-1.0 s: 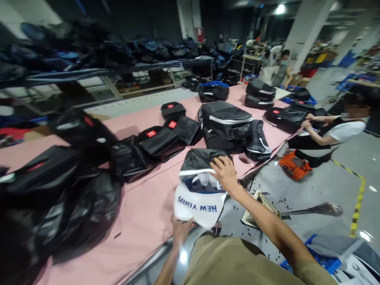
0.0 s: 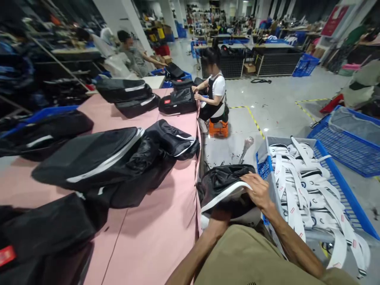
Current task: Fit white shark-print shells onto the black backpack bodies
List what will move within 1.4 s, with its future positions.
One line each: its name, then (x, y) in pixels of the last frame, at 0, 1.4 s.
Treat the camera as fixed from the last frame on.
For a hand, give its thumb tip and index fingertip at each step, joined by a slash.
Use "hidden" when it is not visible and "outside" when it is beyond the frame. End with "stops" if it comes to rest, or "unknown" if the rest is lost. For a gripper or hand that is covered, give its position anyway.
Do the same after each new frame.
white shark-print backpack with black lining: (227, 194) (242, 150)
left hand: (233, 223)/(234, 216) (239, 133)/(241, 140)
right hand: (242, 185)/(237, 180) (246, 131)/(248, 138)

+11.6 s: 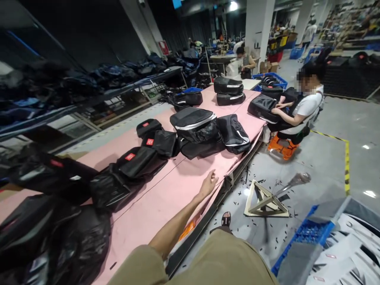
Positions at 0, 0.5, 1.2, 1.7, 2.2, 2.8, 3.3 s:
white shark-print backpack with black lining: (195, 126) (190, 123) (205, 185) (210, 184) (203, 177) (211, 170) (225, 173)
left hand: (218, 176)/(215, 169) (194, 130)/(197, 130) (205, 193)/(207, 194) (197, 204)/(183, 199) unknown

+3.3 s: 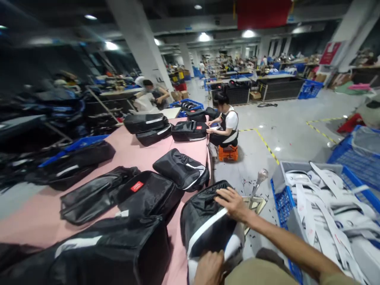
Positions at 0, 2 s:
white shark-print backpack with black lining: (211, 230) (262, 180)
right hand: (219, 208)/(214, 199) (283, 163)/(277, 174)

